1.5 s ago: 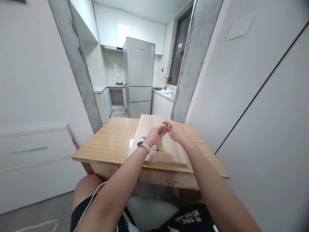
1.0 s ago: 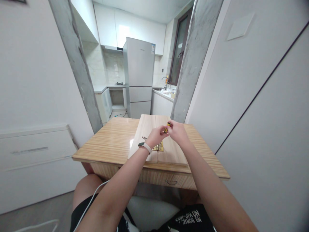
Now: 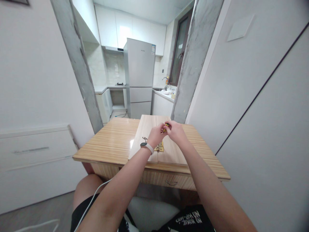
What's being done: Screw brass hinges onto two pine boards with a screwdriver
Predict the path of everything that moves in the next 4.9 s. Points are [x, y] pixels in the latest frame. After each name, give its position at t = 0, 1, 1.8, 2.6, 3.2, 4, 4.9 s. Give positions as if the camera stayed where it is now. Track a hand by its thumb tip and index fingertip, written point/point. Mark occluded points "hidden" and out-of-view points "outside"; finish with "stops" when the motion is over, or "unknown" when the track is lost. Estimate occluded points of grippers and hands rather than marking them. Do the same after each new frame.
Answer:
left hand: [167, 133]/[167, 128] [166, 132]/[171, 123] [169, 130]/[171, 123] [169, 130]/[171, 124] [167, 129]/[172, 124] [168, 130]/[172, 124] [169, 130]/[170, 125]
right hand: [165, 127]/[163, 125] [170, 140]/[170, 141] stops

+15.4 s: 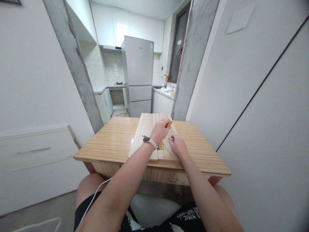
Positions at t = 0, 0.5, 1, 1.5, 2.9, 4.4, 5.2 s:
left hand: [170, 127]/[173, 124] [170, 127]/[172, 123] [171, 129]/[175, 125] [169, 127]/[172, 123] [171, 128]/[174, 122] [149, 142]/[149, 136] [149, 142]/[149, 135]
right hand: [170, 138]/[170, 139] [170, 138]/[170, 139] [170, 138]/[170, 139] [170, 138]/[170, 139] [171, 135]/[171, 135] [171, 124]/[168, 125] [169, 125]/[170, 126]

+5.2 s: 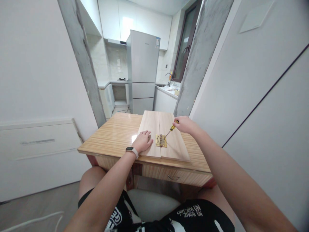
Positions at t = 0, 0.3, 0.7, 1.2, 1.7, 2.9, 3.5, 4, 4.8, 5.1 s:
small dark screw: hidden hidden hidden hidden hidden hidden hidden [148, 136] [158, 137] [159, 139]
left hand: [153, 140]/[152, 133] [153, 140]/[152, 133] [153, 140]/[152, 133] [153, 140]/[152, 133] [153, 140]/[152, 133] [153, 140]/[152, 133] [152, 140]/[152, 133] [146, 137]/[150, 136] [156, 137]/[159, 137] [158, 138]/[160, 139]
right hand: [174, 124]/[174, 125] [175, 125]/[171, 126] [174, 125]/[172, 124] [173, 124]/[172, 124] [176, 126]/[172, 126] [174, 126]/[171, 124] [173, 124]/[174, 125] [174, 124]/[173, 125] [181, 124]/[181, 122] [179, 127]/[179, 124]

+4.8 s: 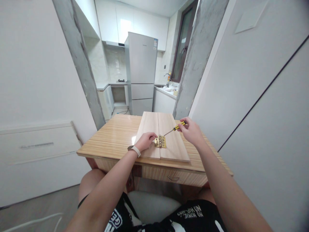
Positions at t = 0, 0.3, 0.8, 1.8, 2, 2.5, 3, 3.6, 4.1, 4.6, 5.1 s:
yellow and black screwdriver: [176, 128] [175, 130] [170, 131] [165, 129] [164, 129] [162, 127] stops
right hand: [179, 125]/[179, 122] [178, 127]/[178, 125] [173, 128]/[172, 124] [168, 126]/[165, 122] [166, 126]/[162, 121] [162, 123]/[161, 119] [157, 122]/[157, 118] [158, 121]/[158, 116] [160, 118]/[157, 118] [162, 116]/[157, 119] [158, 118]/[160, 119]

